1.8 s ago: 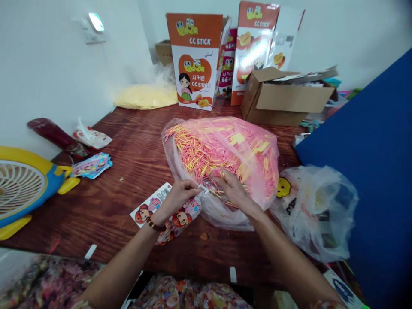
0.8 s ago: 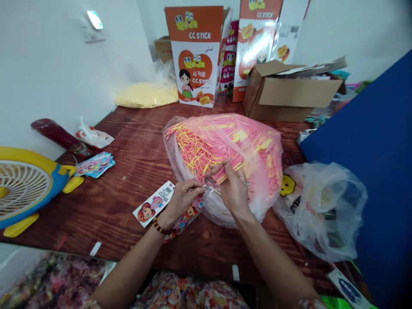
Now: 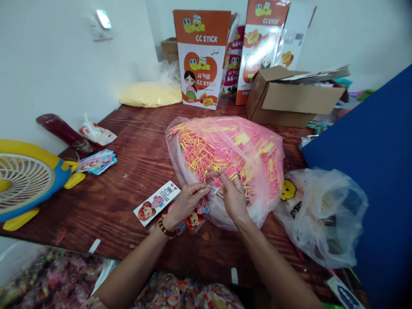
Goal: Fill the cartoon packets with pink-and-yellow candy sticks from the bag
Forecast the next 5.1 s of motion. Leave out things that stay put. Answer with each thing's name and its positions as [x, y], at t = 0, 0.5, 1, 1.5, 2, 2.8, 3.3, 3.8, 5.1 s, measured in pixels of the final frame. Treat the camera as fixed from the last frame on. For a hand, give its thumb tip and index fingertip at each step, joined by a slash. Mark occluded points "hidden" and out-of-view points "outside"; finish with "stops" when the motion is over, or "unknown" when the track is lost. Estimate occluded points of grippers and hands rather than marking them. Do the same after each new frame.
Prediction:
clear cartoon packet: [200, 209] [207, 200] [207, 190] [206, 190] [199, 199] [197, 200] [195, 201] [196, 201] [175, 212]
bunch of pink-and-yellow candy sticks: [222, 176] [214, 180] [209, 182] [208, 182] [202, 185] [201, 189] [199, 189] [200, 190] [182, 201]
left hand: [210, 188]/[208, 198] [214, 184]/[213, 189] [209, 177]/[211, 177] [205, 177]/[209, 178] [209, 191]/[203, 193] [204, 194]/[204, 195] [204, 193]/[203, 195] [204, 194]/[204, 196] [184, 201]/[185, 200]
right hand: [221, 174]/[213, 177] [220, 171]/[214, 172] [226, 169]/[225, 170] [218, 176]/[219, 183] [214, 177]/[214, 179] [211, 175]/[219, 186] [210, 179]/[210, 184] [210, 180]/[206, 183] [193, 187]/[197, 191]

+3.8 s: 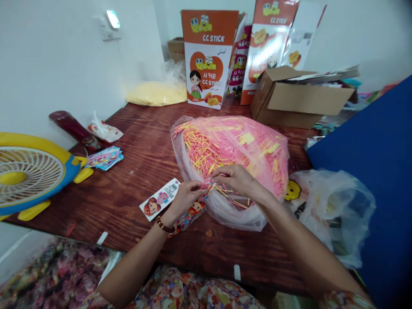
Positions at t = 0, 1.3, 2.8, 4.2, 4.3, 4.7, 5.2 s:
clear cartoon packet: [201, 198] [180, 208] [179, 211] stops
bunch of pink-and-yellow candy sticks: [205, 187] [187, 197] hidden hidden hidden hidden hidden
left hand: [209, 191]/[209, 193] [190, 197]/[190, 196] [170, 188]/[168, 184] [171, 185]/[166, 183] [171, 185]/[165, 184] [170, 185]/[167, 186] [165, 182]/[166, 181]
right hand: [215, 178]/[211, 180] [198, 184]/[202, 188] [230, 161]/[227, 159] [236, 174]/[234, 173] [233, 178]/[233, 176] [233, 175]/[231, 177] [221, 180]/[218, 180]

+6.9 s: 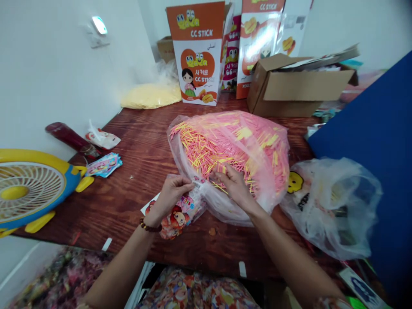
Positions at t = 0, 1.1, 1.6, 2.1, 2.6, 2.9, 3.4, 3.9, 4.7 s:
clear cartoon packet: [185, 209] [198, 211] [204, 203] [202, 200] [202, 198] [200, 195] [199, 203] [182, 208] hidden
clear cartoon packet: hidden [168, 195] [168, 195] [168, 195] [168, 195] [168, 195] [168, 195] [156, 193] [199, 214]
bunch of pink-and-yellow candy sticks: [220, 169] [221, 173] [211, 179] [205, 185] [205, 186] [202, 187] [202, 196] [186, 204] hidden
left hand: [196, 186]/[192, 189] [207, 189]/[204, 199] [209, 187]/[210, 192] [208, 183]/[210, 184] [209, 182]/[211, 181] [200, 180]/[201, 179] [168, 179]/[165, 179] [156, 176]/[154, 177] [209, 196]/[205, 203]
right hand: [217, 172]/[217, 172] [221, 168]/[213, 169] [214, 173]/[207, 176] [212, 174]/[209, 176] [210, 174]/[210, 176] [233, 156]/[234, 159] [204, 183]/[212, 190] [195, 192]/[200, 198] [213, 191]/[219, 199]

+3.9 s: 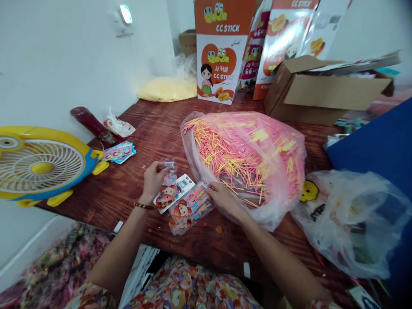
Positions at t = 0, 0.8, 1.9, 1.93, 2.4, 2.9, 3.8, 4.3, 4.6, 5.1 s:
clear cartoon packet: [168, 185] [209, 210] [212, 214] [212, 214] [215, 217] [216, 216] [228, 198] [229, 189] [226, 184] [218, 172]
bunch of pink-and-yellow candy sticks: hidden hidden hidden hidden hidden [244, 177] [252, 168] [235, 173] [231, 169] [221, 165]
left hand: [169, 168]/[166, 169] [221, 193]/[217, 200] [219, 200]/[215, 209] [219, 201]/[215, 209] [222, 204]/[217, 211] [223, 203]/[218, 210] [230, 187]/[228, 193] [233, 180]/[232, 182] [229, 170]/[230, 173] [221, 161]/[225, 163]
right hand: [206, 188]/[210, 195] [226, 189]/[230, 198] [244, 162]/[241, 163] [244, 162]/[241, 163] [242, 171]/[241, 171] [239, 177]/[239, 178] [248, 170]/[243, 168] [239, 168]/[228, 165] [238, 158]/[229, 154] [235, 159]/[232, 156]

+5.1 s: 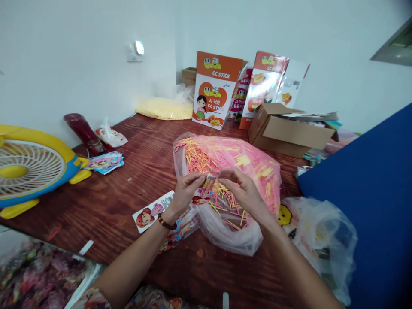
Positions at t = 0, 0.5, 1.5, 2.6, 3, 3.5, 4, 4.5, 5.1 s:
clear cartoon packet: [205, 191] [206, 193] [203, 196] [203, 205] [202, 210] [200, 210] [200, 211] [203, 207] [203, 206]
bunch of pink-and-yellow candy sticks: [208, 184] [209, 187] [207, 188] [207, 192] [207, 196] [205, 195] [206, 198] [207, 195] [204, 198]
left hand: [208, 181]/[211, 182] [209, 180]/[212, 183] [210, 193]/[202, 198] [210, 198]/[202, 205] [211, 201]/[206, 208] [208, 200]/[203, 207] [209, 203]/[201, 210] [211, 203]/[208, 203] [212, 203]/[209, 201]
right hand: [220, 180]/[218, 177] [221, 181]/[221, 185] [219, 180]/[216, 182] [214, 183]/[216, 188] [219, 191]/[217, 193] [215, 189]/[213, 193] [214, 193]/[214, 195] [225, 171]/[227, 174] [209, 193]/[214, 197]

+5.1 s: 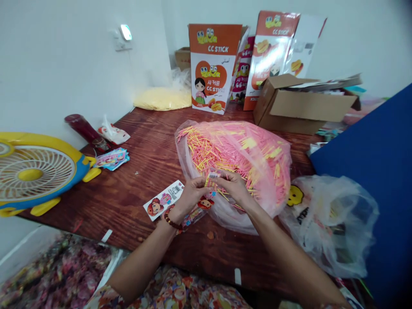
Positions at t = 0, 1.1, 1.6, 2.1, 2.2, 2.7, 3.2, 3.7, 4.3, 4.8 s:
clear cartoon packet: [209, 192] [187, 206] hidden hidden hidden hidden hidden hidden hidden hidden
stack of filled candy packets: [192, 216] [187, 212] [188, 218] [190, 222] [191, 221] [183, 221] [186, 225] [191, 227] [195, 230] [186, 236]
left hand: [217, 189]/[214, 187] [179, 210]/[182, 200] [180, 217]/[184, 206] [183, 227]/[184, 214] [183, 229]/[184, 215] [169, 221]/[170, 205] [175, 220]/[179, 205] [181, 222]/[183, 207] [186, 232]/[180, 212] [193, 242]/[185, 220]
right hand: [213, 179]/[219, 182] [221, 195]/[218, 195] [196, 213]/[203, 211] [185, 221]/[194, 213] [185, 222]/[195, 213] [193, 235]/[190, 213] [193, 237]/[192, 214] [198, 241]/[195, 213] [190, 230]/[192, 208] [184, 229]/[187, 208]

